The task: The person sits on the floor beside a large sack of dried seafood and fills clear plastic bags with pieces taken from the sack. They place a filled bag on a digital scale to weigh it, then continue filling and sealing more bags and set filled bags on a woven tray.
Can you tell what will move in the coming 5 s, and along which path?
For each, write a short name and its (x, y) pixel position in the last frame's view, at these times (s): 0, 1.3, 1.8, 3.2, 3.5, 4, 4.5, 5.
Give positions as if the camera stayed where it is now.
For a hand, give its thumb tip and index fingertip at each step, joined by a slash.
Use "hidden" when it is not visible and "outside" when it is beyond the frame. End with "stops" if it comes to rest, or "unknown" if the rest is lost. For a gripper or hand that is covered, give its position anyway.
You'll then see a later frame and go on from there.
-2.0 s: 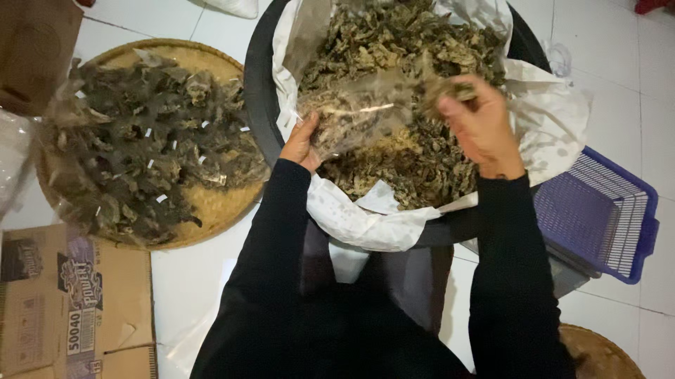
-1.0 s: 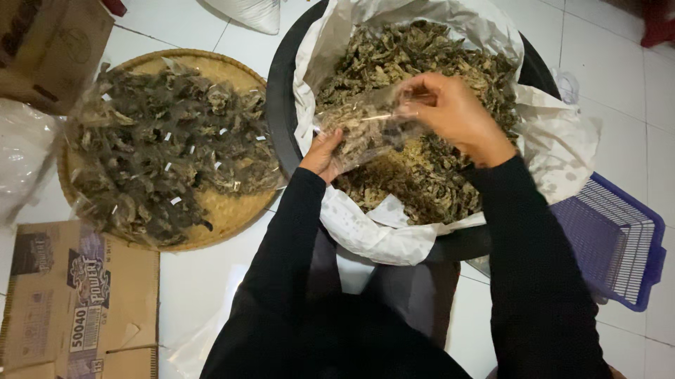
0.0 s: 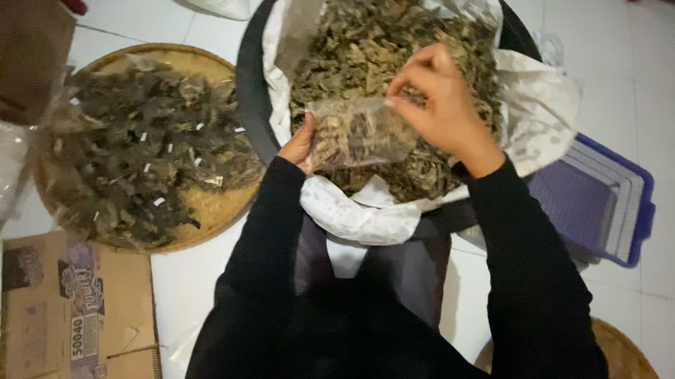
clear plastic bag of dried seafood: (356, 134) (556, 218) (557, 218) (555, 215) (565, 212) (565, 212) (543, 208) (547, 208)
left hand: (308, 112)/(331, 112) (237, 265)/(218, 251) (231, 264)/(227, 262) (237, 263)/(236, 260) stops
right hand: (391, 102)/(399, 95) (583, 235)/(587, 236) (640, 254)/(661, 260) (578, 229)/(583, 229) (642, 254)/(640, 253) (632, 230)/(634, 229) (546, 223)/(555, 217) (550, 229)/(560, 223)

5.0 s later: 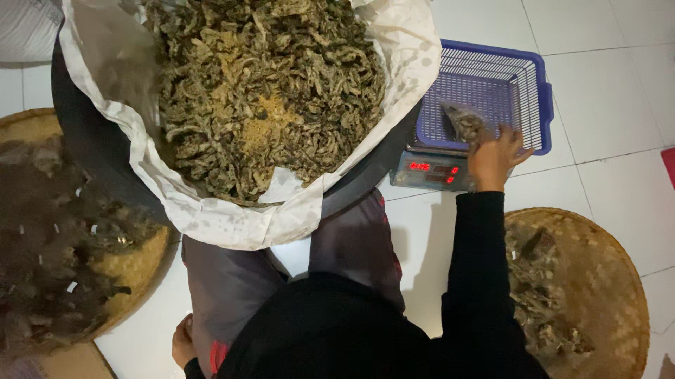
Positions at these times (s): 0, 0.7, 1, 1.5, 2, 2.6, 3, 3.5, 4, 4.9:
clear plastic bag of dried seafood: (465, 124) (461, 123) (464, 124) (459, 123) (459, 123) (462, 124) (461, 124) (461, 124) (461, 124) (563, 174)
clear plastic bag with white label: hidden hidden hidden hidden hidden hidden hidden hidden (130, 313) (215, 288)
left hand: (188, 311)/(188, 309) (186, 311)/(187, 308) (186, 309)/(188, 308) (183, 312)/(185, 309) (186, 311)/(185, 310) (188, 309)/(187, 308) (188, 309)/(187, 307) (144, 323)/(145, 324) (62, 339)/(70, 334) (199, 273)/(199, 271)
right hand: (474, 143)/(480, 134) (464, 146)/(470, 137) (467, 147)/(478, 136) (461, 142)/(473, 136) (523, 127)/(524, 117) (471, 144)/(477, 138) (487, 154)/(487, 156) (428, 137)/(431, 116) (380, 163)/(386, 150) (623, 186)/(628, 185)

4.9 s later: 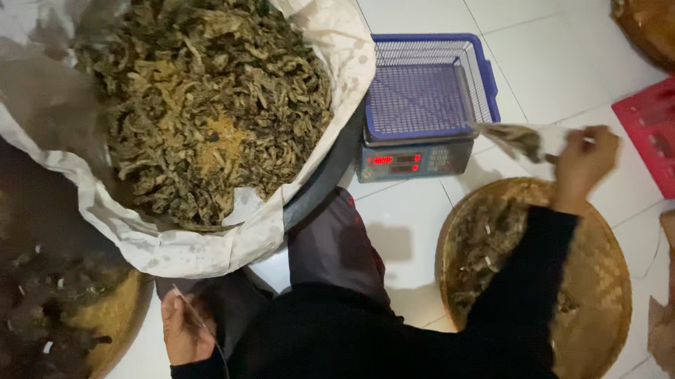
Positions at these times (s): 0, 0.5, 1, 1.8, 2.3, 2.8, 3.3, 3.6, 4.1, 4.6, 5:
clear plastic bag of dried seafood: (519, 141) (515, 213) hidden hidden hidden hidden hidden hidden hidden hidden hidden
clear plastic bag with white label: (198, 316) (186, 324) (166, 300) (174, 151) (205, 141) (187, 136) (175, 130) (173, 126) (181, 133) (231, 131) (219, 140)
left hand: (179, 304)/(179, 301) (152, 313)/(158, 311) (116, 295)/(121, 310) (217, 172)/(200, 165) (198, 147)/(192, 141) (194, 149)/(179, 138) (205, 149)/(194, 142) (209, 146)/(202, 141) (215, 145)/(207, 143) (259, 168)/(248, 168) (172, 127)/(149, 128)
right hand: (573, 142)/(577, 141) (550, 209)/(557, 208) (503, 187)/(526, 184) (218, 78)/(222, 55) (209, 111)/(212, 105) (210, 132)/(212, 121) (225, 128)/(225, 121) (209, 123)/(211, 112) (229, 129)/(218, 122) (214, 107)/(210, 83) (190, 119)/(179, 106)

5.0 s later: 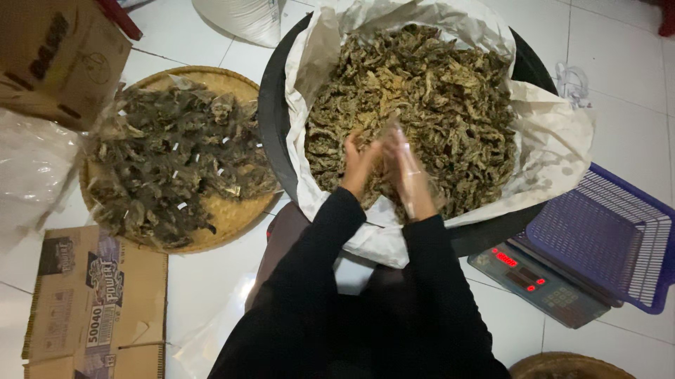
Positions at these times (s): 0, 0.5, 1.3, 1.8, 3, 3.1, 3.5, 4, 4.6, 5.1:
clear plastic bag with white label: (403, 168) (347, 157) (360, 154) (359, 154) (356, 155) (357, 155) (355, 156) (355, 156) (361, 156) (355, 146)
left hand: (380, 139)/(358, 127) (347, 130)/(346, 131) (315, 130)/(335, 136) (313, 130)/(335, 138) (314, 130)/(330, 137) (314, 131)/(331, 136) (315, 131)/(331, 138) (313, 131)/(335, 139) (321, 128)/(339, 136) (317, 127)/(354, 129)
right hand: (404, 145)/(395, 129) (355, 172)/(349, 150) (450, 145)/(460, 126) (458, 150)/(468, 145) (465, 149)/(478, 139) (464, 144)/(474, 141) (491, 135)/(493, 134) (467, 134)/(463, 137) (392, 160)/(390, 144) (376, 162)/(369, 135)

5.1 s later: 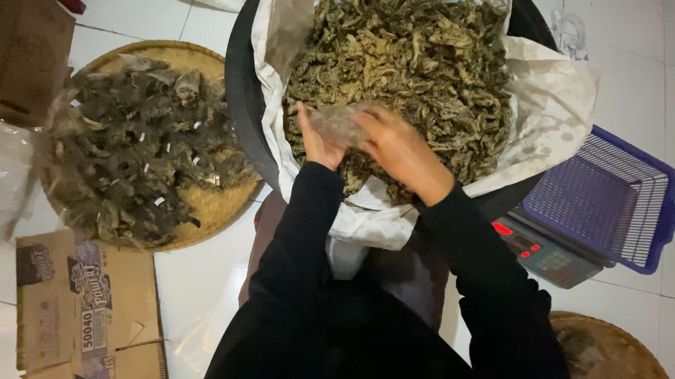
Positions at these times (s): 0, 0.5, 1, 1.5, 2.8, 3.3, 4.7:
clear plastic bag with white label: (340, 124) (328, 126) (294, 125) (295, 124) (324, 109) (309, 102) (340, 155)
dried seafood piece: hidden hidden hidden hidden (386, 81) (322, 104) hidden
left hand: (296, 104)/(338, 102) (275, 113)/(294, 116) (242, 99)/(282, 92) (241, 102)/(277, 97) (261, 93)/(297, 99) (249, 94)/(284, 77) (284, 131)/(310, 123)
right hand: (364, 142)/(354, 113) (358, 177)/(351, 149) (365, 141)/(363, 126) (352, 163)/(335, 149) (387, 80)/(393, 68) (334, 125)/(335, 106) (386, 167)/(389, 154)

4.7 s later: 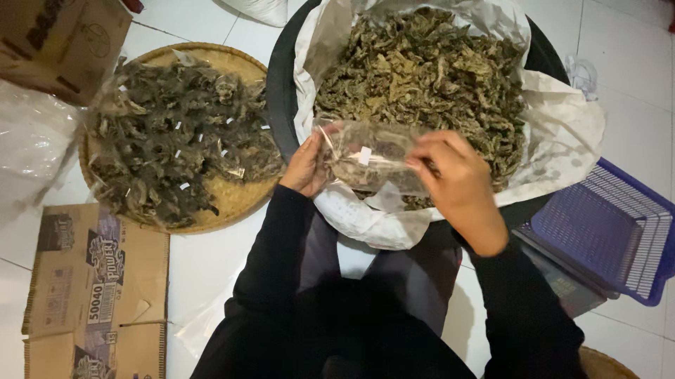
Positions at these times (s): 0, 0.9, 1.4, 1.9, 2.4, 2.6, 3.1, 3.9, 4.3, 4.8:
clear plastic bag with white label: (367, 156) (322, 104) (331, 102) (356, 133) (336, 104) (313, 102) (316, 103) (347, 108) (363, 117) (351, 124)
long dried seafood piece: hidden hidden (418, 77) (364, 134) hidden hidden hidden hidden hidden hidden
long dried seafood piece: hidden hidden hidden hidden hidden hidden hidden (407, 106) (391, 115) hidden
left hand: (316, 132)/(339, 128) (278, 105)/(302, 93) (281, 106)/(306, 102) (318, 108)/(336, 114) (285, 102)/(308, 98) (266, 103)/(295, 94) (267, 111)/(294, 105) (292, 104)/(312, 105) (309, 105)/(328, 108) (308, 105)/(329, 105)
right hand: (412, 166)/(415, 155) (346, 161)/(347, 164) (439, 96)/(440, 94) (392, 136)/(379, 128) (430, 72)/(414, 63) (370, 85)/(367, 83) (323, 111)/(323, 102) (429, 109)/(444, 102) (408, 114)/(424, 104) (369, 130)/(360, 122)

